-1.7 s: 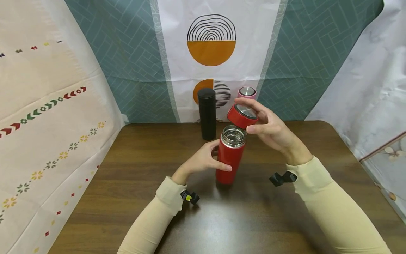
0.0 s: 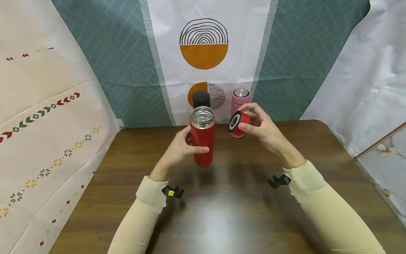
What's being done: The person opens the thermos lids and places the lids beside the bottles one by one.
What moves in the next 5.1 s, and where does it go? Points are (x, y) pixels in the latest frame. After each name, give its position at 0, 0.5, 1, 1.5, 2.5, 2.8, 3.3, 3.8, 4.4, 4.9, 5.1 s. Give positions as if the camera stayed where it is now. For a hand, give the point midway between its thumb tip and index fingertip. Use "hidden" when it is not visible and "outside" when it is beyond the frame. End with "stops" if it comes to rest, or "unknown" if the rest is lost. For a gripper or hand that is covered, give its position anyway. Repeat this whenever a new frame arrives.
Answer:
red thermos bottle: (203, 138) (188, 134) (182, 133) (167, 128) (148, 126) (146, 128) (145, 128) (146, 129) (147, 129) (150, 129) (150, 129)
red thermos lid: (239, 123) (226, 131) (214, 134) (202, 135) (174, 139) (173, 138) (171, 140) (171, 145) (170, 144) (174, 145) (174, 145)
left hand: (204, 137) (189, 132) (182, 131) (166, 125) (144, 122) (142, 124) (142, 125) (144, 126) (143, 126) (134, 115) (136, 113)
right hand: (238, 118) (224, 127) (213, 132) (200, 134) (171, 138) (170, 138) (168, 140) (169, 145) (167, 141) (172, 132) (174, 129)

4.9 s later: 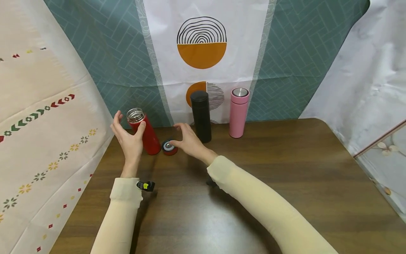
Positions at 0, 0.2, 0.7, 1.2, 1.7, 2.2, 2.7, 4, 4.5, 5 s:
left hand: (130, 117) (132, 115) (144, 115) (166, 113) (192, 115) (209, 117) (216, 119) (228, 113) (228, 109) (228, 106)
right hand: (170, 134) (171, 131) (184, 125) (209, 121) (231, 118) (242, 117) (248, 115) (250, 111) (244, 109) (239, 110)

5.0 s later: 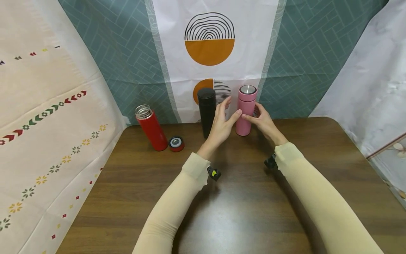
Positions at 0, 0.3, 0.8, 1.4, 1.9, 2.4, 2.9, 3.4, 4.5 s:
pink thermos bottle: (245, 114) (245, 114) (245, 114) (246, 115) (246, 116) (242, 122) (233, 135) (231, 141) (231, 149)
pink thermos lid with steel top: (247, 92) (247, 93) (247, 92) (248, 93) (248, 94) (244, 95) (233, 108) (231, 116) (233, 120)
left hand: (234, 103) (234, 102) (234, 101) (233, 100) (233, 99) (229, 99) (225, 105) (225, 112) (231, 117)
right hand: (246, 108) (244, 109) (242, 109) (243, 109) (243, 110) (239, 114) (229, 127) (228, 136) (227, 144)

